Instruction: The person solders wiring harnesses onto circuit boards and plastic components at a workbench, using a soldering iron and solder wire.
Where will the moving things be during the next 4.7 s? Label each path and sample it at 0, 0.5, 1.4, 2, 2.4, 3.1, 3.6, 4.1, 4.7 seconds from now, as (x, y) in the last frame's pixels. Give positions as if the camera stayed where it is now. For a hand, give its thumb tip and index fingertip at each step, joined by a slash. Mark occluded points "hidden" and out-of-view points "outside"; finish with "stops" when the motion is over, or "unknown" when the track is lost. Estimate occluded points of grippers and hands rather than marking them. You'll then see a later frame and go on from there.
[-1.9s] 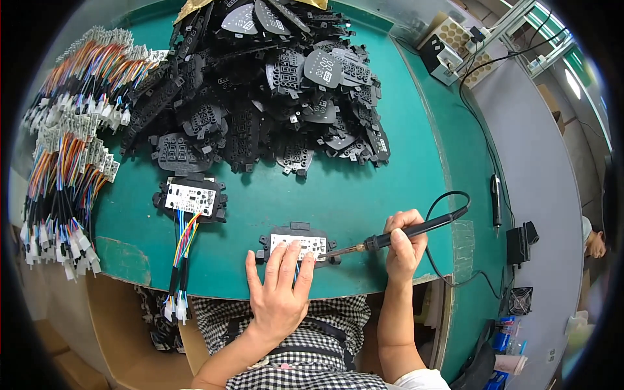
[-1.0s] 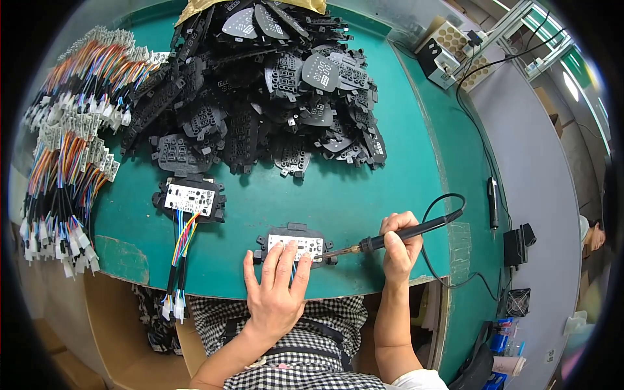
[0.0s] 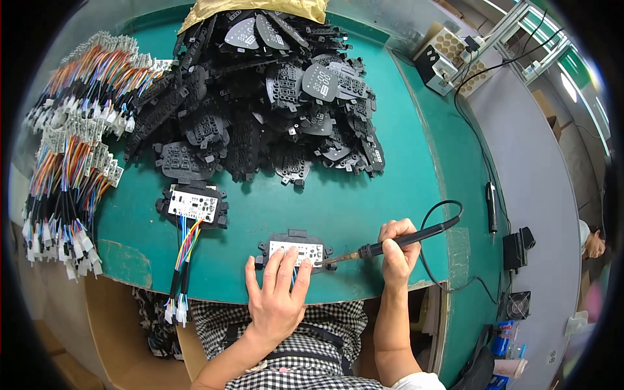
black soldering iron: (389, 245) (383, 228) (382, 228) (381, 228) (381, 230) (390, 240) (392, 243) (390, 244) (399, 245)
right hand: (385, 241)/(391, 240) (379, 223)/(382, 221) (377, 223)/(381, 220) (376, 225)/(380, 223) (376, 225)/(381, 223) (384, 236)/(389, 233) (387, 240)/(392, 237) (383, 241)/(390, 239) (390, 243)/(398, 242)

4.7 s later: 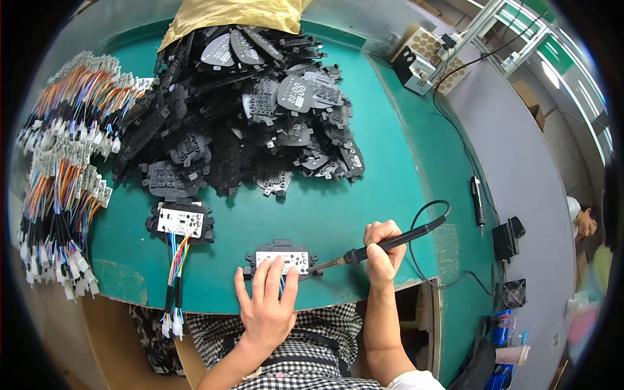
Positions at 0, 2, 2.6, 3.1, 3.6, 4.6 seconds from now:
black soldering iron: (377, 248) (331, 233) (330, 234) (331, 235) (329, 234) (335, 240)
left hand: (294, 295)/(291, 275) (282, 301)/(291, 274) (281, 301)/(290, 274) (283, 301)/(292, 274) (281, 302)/(291, 274) (252, 272)/(248, 266)
right hand: (368, 246)/(376, 245) (321, 230)/(327, 228) (319, 233)/(326, 229) (320, 233)/(327, 230) (318, 233)/(326, 230) (326, 238)/(333, 236)

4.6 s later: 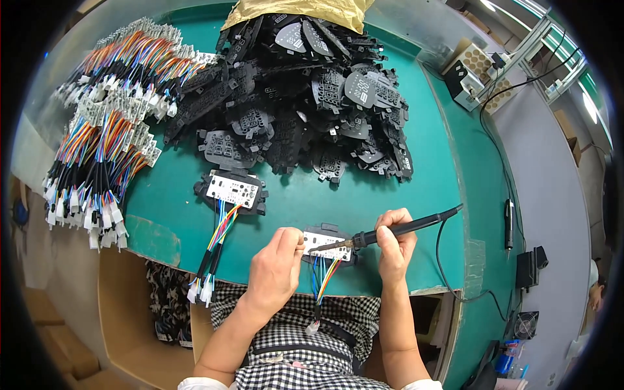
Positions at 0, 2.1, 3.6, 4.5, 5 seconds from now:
black soldering iron: (386, 232) (384, 230) hidden (445, 232) (414, 241)
black housing with wired white circuit board: (326, 246) (326, 245) (225, 186) stops
black plastic housing: (226, 151) (226, 151) (215, 148) (322, 240) (339, 256)
left hand: (299, 250)/(298, 242) (297, 252)/(300, 241) (210, 146)/(195, 138) (338, 248)/(356, 227) (322, 270)/(325, 255)

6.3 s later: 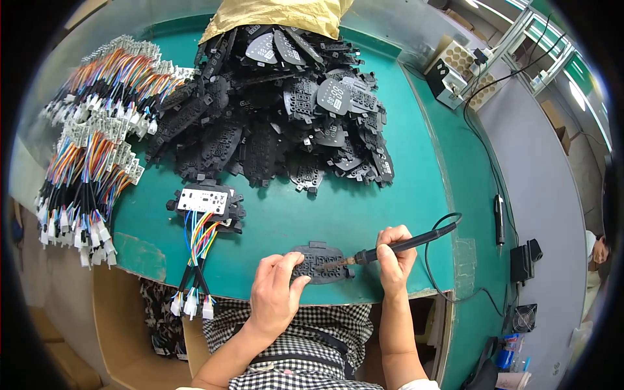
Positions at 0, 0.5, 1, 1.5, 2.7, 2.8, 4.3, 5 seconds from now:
black soldering iron: (388, 250) (411, 242) (407, 238) (412, 243) (413, 240) (413, 239) (405, 257) (404, 256)
left hand: (305, 281)/(300, 257) (155, 225)/(138, 199) (68, 136)/(79, 118) unknown
right hand: (378, 247)/(385, 247) (417, 233)/(417, 235) (418, 225)/(415, 229) (421, 231)/(419, 234) (419, 229)/(416, 232) (418, 230)/(416, 232) (404, 252)/(407, 250) (401, 252)/(406, 250)

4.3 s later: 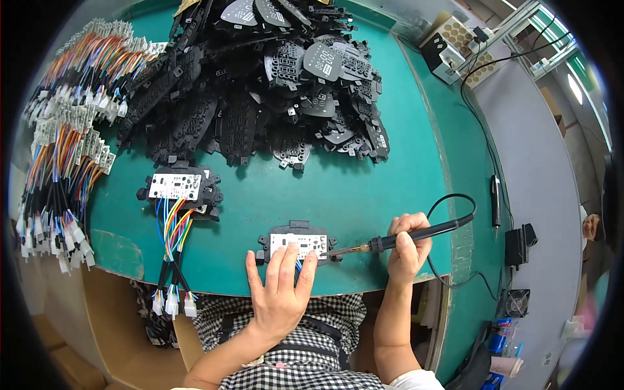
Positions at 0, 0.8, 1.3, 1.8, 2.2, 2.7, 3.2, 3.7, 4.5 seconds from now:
black soldering iron: (401, 238) (399, 238) (400, 238) (399, 237) (406, 228) (390, 221) stops
right hand: (401, 233)/(403, 230) (397, 233)/(401, 231) (397, 233)/(400, 231) (395, 233)/(399, 232) (407, 221)/(408, 220) (388, 215)/(391, 213) stops

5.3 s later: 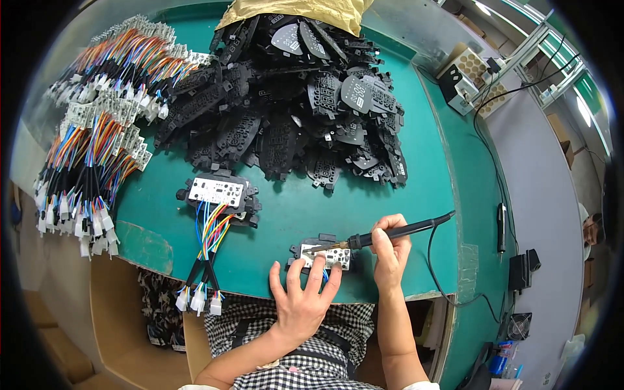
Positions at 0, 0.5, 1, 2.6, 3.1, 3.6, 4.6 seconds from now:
black soldering iron: (380, 235) (380, 235) (380, 235) (385, 241) (383, 242) (383, 241) (392, 243)
right hand: (375, 229)/(379, 230) (375, 230)/(378, 229) (372, 231)/(378, 229) (381, 237)/(384, 236) (376, 238)/(380, 236) (376, 238)/(380, 236) (389, 236)/(393, 236)

